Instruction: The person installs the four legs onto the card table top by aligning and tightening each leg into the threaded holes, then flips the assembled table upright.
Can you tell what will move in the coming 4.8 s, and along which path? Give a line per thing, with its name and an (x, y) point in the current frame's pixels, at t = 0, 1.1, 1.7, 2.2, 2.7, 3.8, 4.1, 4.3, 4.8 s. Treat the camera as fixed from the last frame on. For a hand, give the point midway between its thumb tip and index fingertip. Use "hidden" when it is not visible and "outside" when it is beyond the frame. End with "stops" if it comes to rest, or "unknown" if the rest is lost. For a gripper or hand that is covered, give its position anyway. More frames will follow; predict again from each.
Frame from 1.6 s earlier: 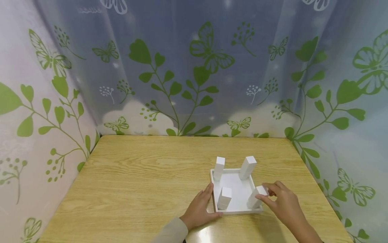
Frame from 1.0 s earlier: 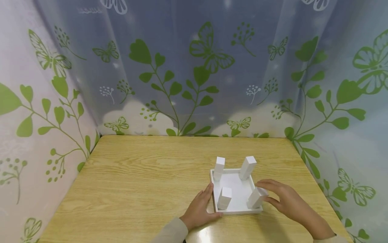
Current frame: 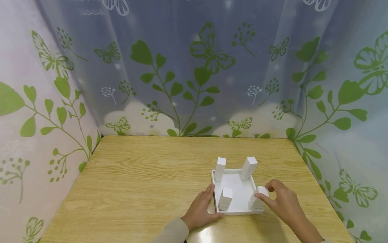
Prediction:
white square table leg: (258, 198) (258, 198) (258, 198) (259, 198) (259, 198) (257, 199) (258, 192) (256, 183) (255, 176)
right hand: (257, 189) (257, 189) (256, 188) (259, 195) (252, 202) (251, 201) (254, 198) (256, 193) (254, 190)

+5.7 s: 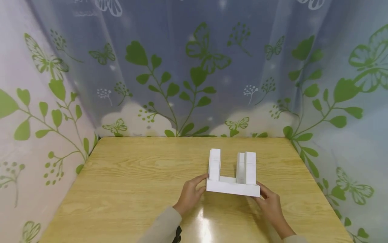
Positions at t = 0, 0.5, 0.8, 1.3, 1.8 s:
white square table leg: (250, 168) (245, 154) hidden hidden hidden
white table top with attached legs: (233, 186) (230, 179) (224, 171) (219, 168) (219, 169)
left hand: (208, 178) (207, 169) (203, 162) (199, 160) (199, 161)
right hand: (250, 184) (247, 171) (241, 160) (234, 158) (233, 161)

